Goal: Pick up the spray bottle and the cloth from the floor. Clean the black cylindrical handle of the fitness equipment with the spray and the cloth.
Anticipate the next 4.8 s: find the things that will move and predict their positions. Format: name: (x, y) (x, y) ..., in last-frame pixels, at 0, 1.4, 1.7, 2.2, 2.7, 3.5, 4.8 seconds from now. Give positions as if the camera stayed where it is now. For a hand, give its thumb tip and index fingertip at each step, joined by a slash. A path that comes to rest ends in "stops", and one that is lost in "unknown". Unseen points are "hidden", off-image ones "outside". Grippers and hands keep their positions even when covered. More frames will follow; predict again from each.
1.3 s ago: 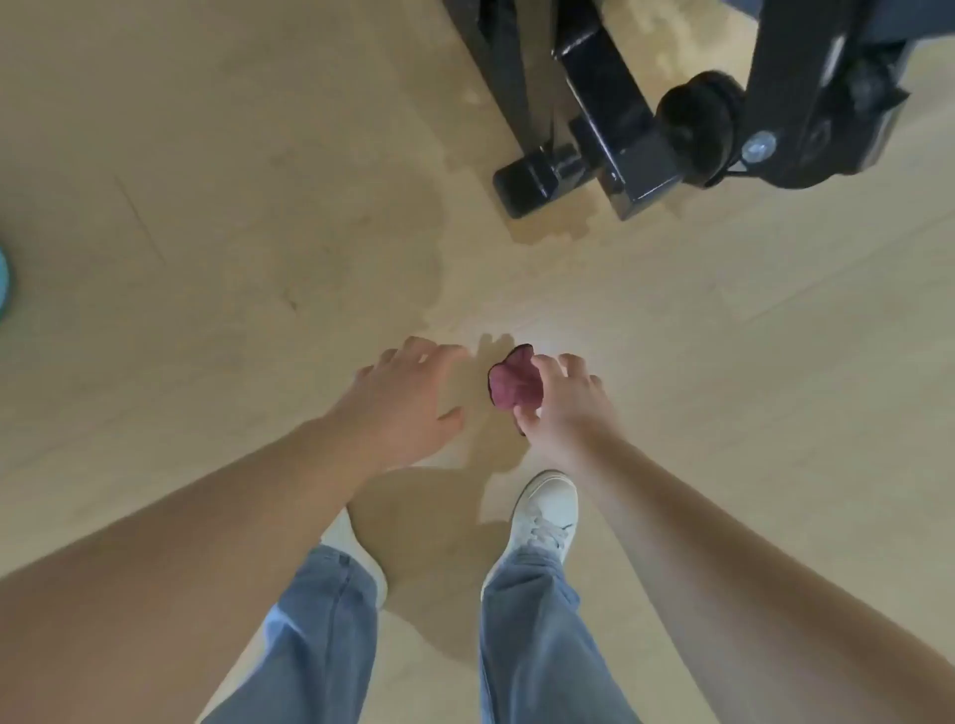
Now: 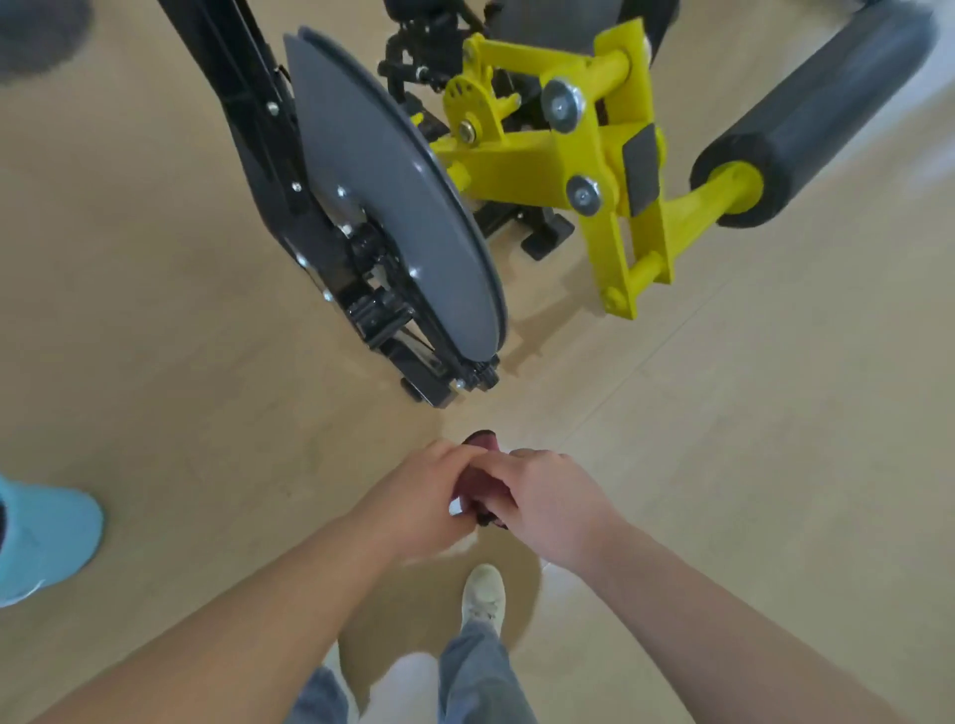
white spray bottle: (458, 506) (870, 202) outside outside outside outside outside
maroon and black cloth: (482, 475) outside outside outside outside outside (892, 25)
left hand: (477, 514)/(490, 466) (879, 263)/(888, 174) outside outside outside outside (933, 29)/(920, 77)
right hand: (484, 490)/(465, 480) outside outside outside outside outside outside/(882, 21)

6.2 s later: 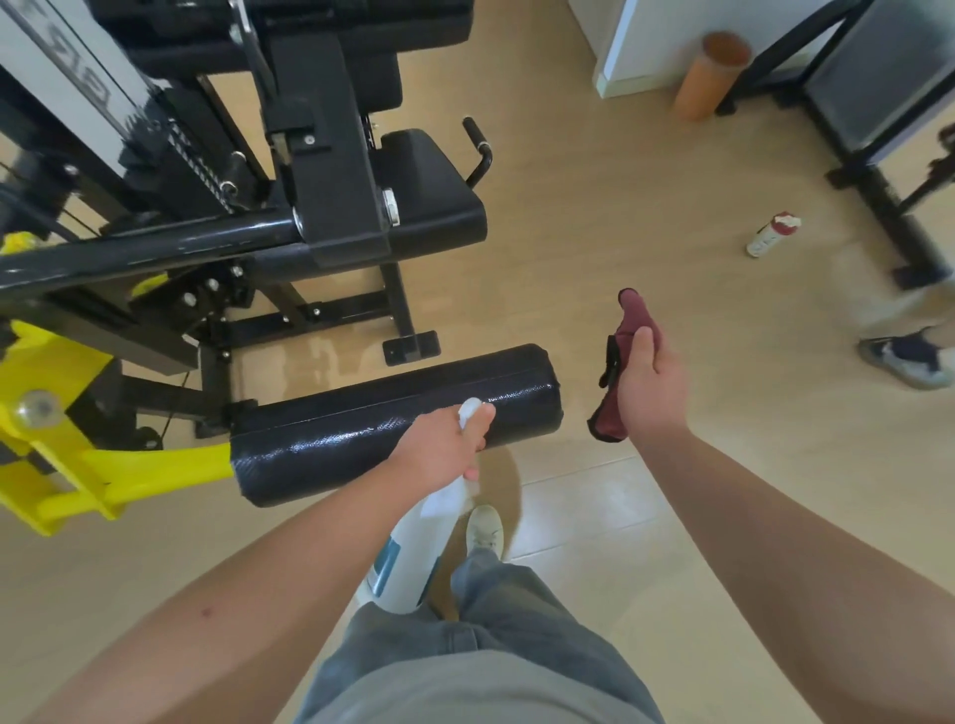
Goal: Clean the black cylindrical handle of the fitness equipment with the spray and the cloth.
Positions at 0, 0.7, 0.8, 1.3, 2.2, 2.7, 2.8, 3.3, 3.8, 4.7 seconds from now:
white spray bottle: (422, 522) (309, 578) (296, 577) (259, 572) (222, 564) (224, 581) (223, 592) (240, 557) (284, 553) (353, 533)
maroon and black cloth: (622, 358) (466, 394) (444, 408) (457, 416) (287, 425) (242, 448) (250, 457) (263, 434) (326, 442) (444, 389)
left hand: (487, 401)/(483, 443) (334, 440)/(345, 484) (310, 441)/(326, 480) (246, 453)/(271, 476) (190, 464)/(229, 485) (196, 476)/(232, 496) (203, 485)/(236, 505) (192, 464)/(236, 492) (277, 444)/(287, 464) (394, 426)/(372, 416)
right hand: (649, 331)/(633, 321) (468, 352)/(452, 344) (442, 373)/(439, 379) (392, 415)/(417, 375) (219, 449)/(204, 418) (250, 483)/(235, 458) (273, 497)/(247, 471) (235, 462)/(227, 429) (323, 421)/(338, 408) (460, 377)/(460, 374)

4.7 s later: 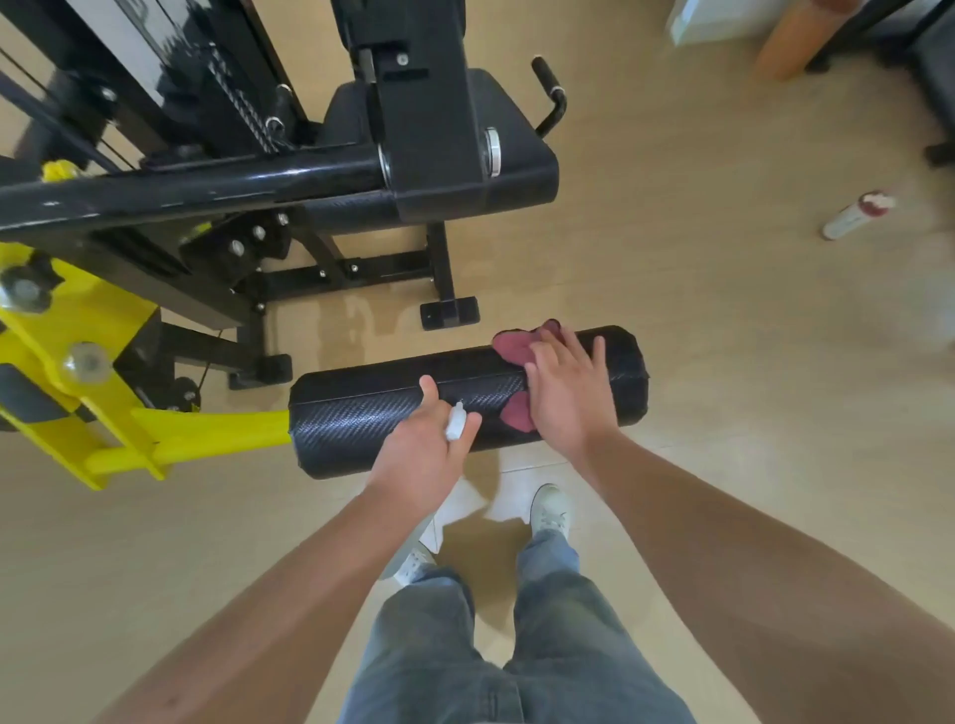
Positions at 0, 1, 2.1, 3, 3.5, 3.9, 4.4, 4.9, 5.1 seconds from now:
white spray bottle: (419, 522) (423, 503) (283, 536) (464, 480) (462, 505) (455, 536) (449, 541) (384, 562) (349, 558)
maroon and black cloth: (519, 370) (529, 348) (273, 382) (617, 327) (554, 341) (574, 393) (573, 423) (505, 414) (477, 417)
left hand: (469, 410)/(440, 395) (463, 378)/(422, 350) (303, 414)/(305, 406) (521, 367)/(496, 361) (522, 390)/(497, 397) (502, 415)/(476, 401) (483, 411)/(468, 424) (352, 422)/(379, 448) (321, 418)/(350, 459)
right hand: (540, 360)/(537, 354) (531, 357)/(531, 347) (307, 403)/(276, 381) (637, 322)/(632, 333) (570, 334)/(563, 341) (581, 354)/(589, 360) (582, 380)/(595, 395) (511, 352)/(519, 366) (477, 354)/(488, 369)

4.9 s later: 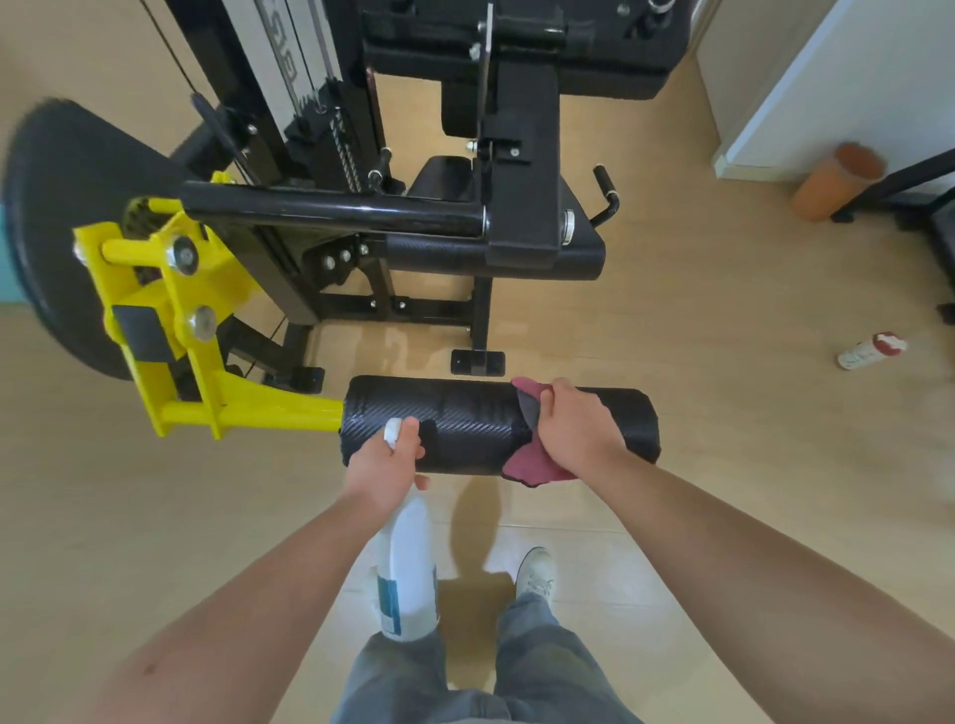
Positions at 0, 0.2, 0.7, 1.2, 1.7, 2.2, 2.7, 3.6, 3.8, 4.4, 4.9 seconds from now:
white spray bottle: (404, 545) (374, 534) (373, 542) (448, 536) (508, 541) (580, 546) (618, 530) (567, 517) (533, 513) (386, 518) (342, 512)
maroon and black cloth: (533, 437) (508, 435) (524, 423) (595, 418) (650, 422) (697, 434) (706, 421) (640, 417) (607, 421) (536, 417) (440, 410)
left hand: (405, 415)/(419, 445) (380, 407)/(392, 449) (411, 406)/(402, 462) (500, 422)/(476, 451) (567, 429)/(532, 458) (640, 441)/(606, 469) (671, 443)/(649, 449) (577, 437)/(577, 416) (535, 433)/(538, 406) (382, 442)/(348, 395) (348, 439)/(355, 444)
right hand: (549, 385)/(551, 400) (520, 381)/(525, 397) (538, 365)/(539, 379) (622, 365)/(616, 381) (686, 369)/(674, 383) (733, 386)/(718, 400) (738, 389)/(710, 396) (586, 411)/(577, 387) (559, 407)/(553, 384) (487, 401)/(484, 385) (376, 406)/(372, 374)

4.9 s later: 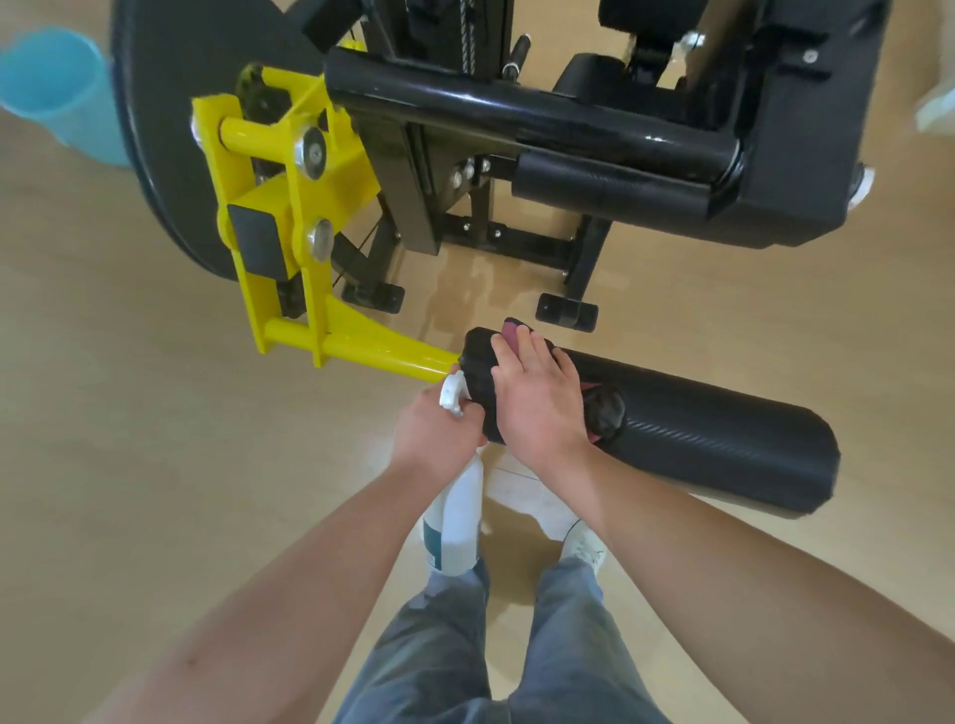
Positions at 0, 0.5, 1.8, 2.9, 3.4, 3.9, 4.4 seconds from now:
white spray bottle: (455, 493) (430, 502) (575, 499) (498, 470) (451, 461) (554, 479) (563, 516)
maroon and black cloth: (575, 393) (492, 395) (683, 400) (631, 386) (506, 341) (750, 397) (704, 388)
left hand: (471, 411)/(477, 417) (446, 417)/(463, 422) (633, 425)/(653, 368) (522, 398)/(525, 342) (473, 389)/(490, 351) (599, 378)/(592, 405) (626, 411)/(601, 378)
right hand: (500, 373)/(499, 333) (506, 436)/(473, 394) (690, 427)/(695, 396) (568, 377)/(566, 351) (510, 362)/(505, 340) (762, 404)/(758, 401) (716, 405)/(705, 384)

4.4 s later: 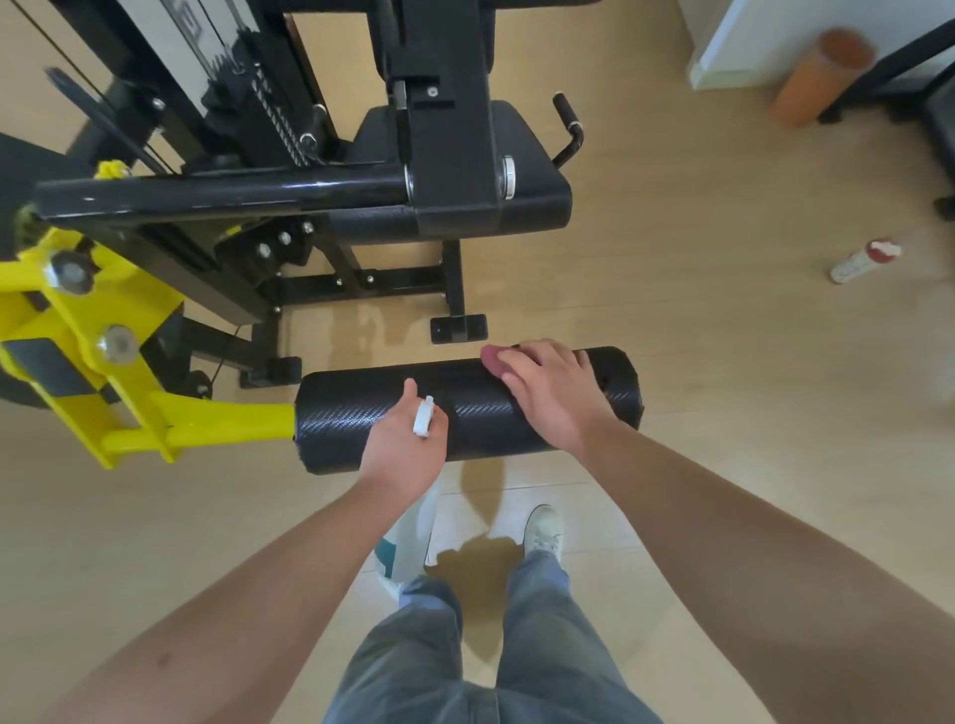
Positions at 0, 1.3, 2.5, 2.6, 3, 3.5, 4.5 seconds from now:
white spray bottle: (410, 515) (341, 555) (326, 573) (340, 570) (406, 553) (498, 538) (608, 497)
maroon and black cloth: (503, 361) (455, 390) (445, 419) (463, 412) (541, 395) (621, 392) (673, 423)
left hand: (432, 404)/(417, 383) (359, 439)/(362, 466) (363, 449)/(356, 486) (378, 447)/(374, 479) (455, 439)/(434, 460) (553, 434)/(535, 449) (628, 394)/(614, 393)
right hand: (512, 373)/(507, 357) (456, 399)/(458, 379) (424, 388)/(424, 361) (445, 388)/(450, 355) (537, 390)/(538, 357) (622, 381)/(615, 362) (659, 395)/(638, 366)

